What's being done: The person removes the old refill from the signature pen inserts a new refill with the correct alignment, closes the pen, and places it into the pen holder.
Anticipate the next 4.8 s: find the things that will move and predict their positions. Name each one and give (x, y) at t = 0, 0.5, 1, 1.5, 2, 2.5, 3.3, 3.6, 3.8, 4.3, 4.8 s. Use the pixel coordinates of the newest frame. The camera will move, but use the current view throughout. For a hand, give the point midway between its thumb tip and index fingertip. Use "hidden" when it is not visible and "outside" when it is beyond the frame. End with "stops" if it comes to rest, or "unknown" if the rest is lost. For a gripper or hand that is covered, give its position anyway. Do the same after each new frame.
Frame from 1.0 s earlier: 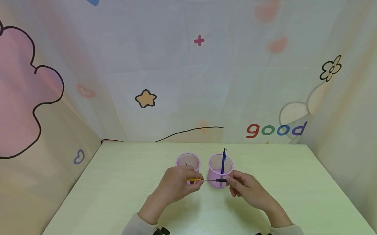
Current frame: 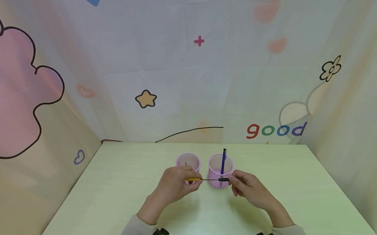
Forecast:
yellow pen barrel with refill: (192, 180) (192, 180) (194, 179) (194, 180) (196, 182) (199, 184) (195, 183) (194, 183) (193, 182) stops
black pen grip tip: (224, 180) (224, 180) (223, 180) (221, 182) (218, 185) (215, 186) (220, 185) (220, 185) (221, 185) stops
left hand: (202, 177) (202, 177) (204, 177) (205, 178) (206, 181) (208, 183) (205, 182) (204, 181) (204, 181) stops
right hand: (229, 177) (229, 177) (227, 178) (225, 180) (220, 182) (214, 184) (218, 182) (218, 181) (218, 181) stops

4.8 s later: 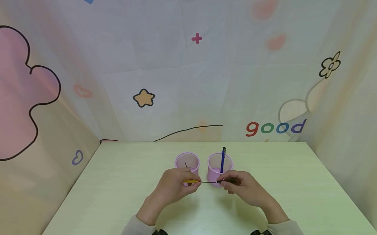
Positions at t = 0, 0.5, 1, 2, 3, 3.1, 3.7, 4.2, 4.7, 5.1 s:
black pen grip tip: (222, 181) (223, 181) (224, 181) (226, 188) (222, 194) (222, 195) stops
right hand: (220, 178) (221, 178) (222, 178) (224, 186) (221, 191) stops

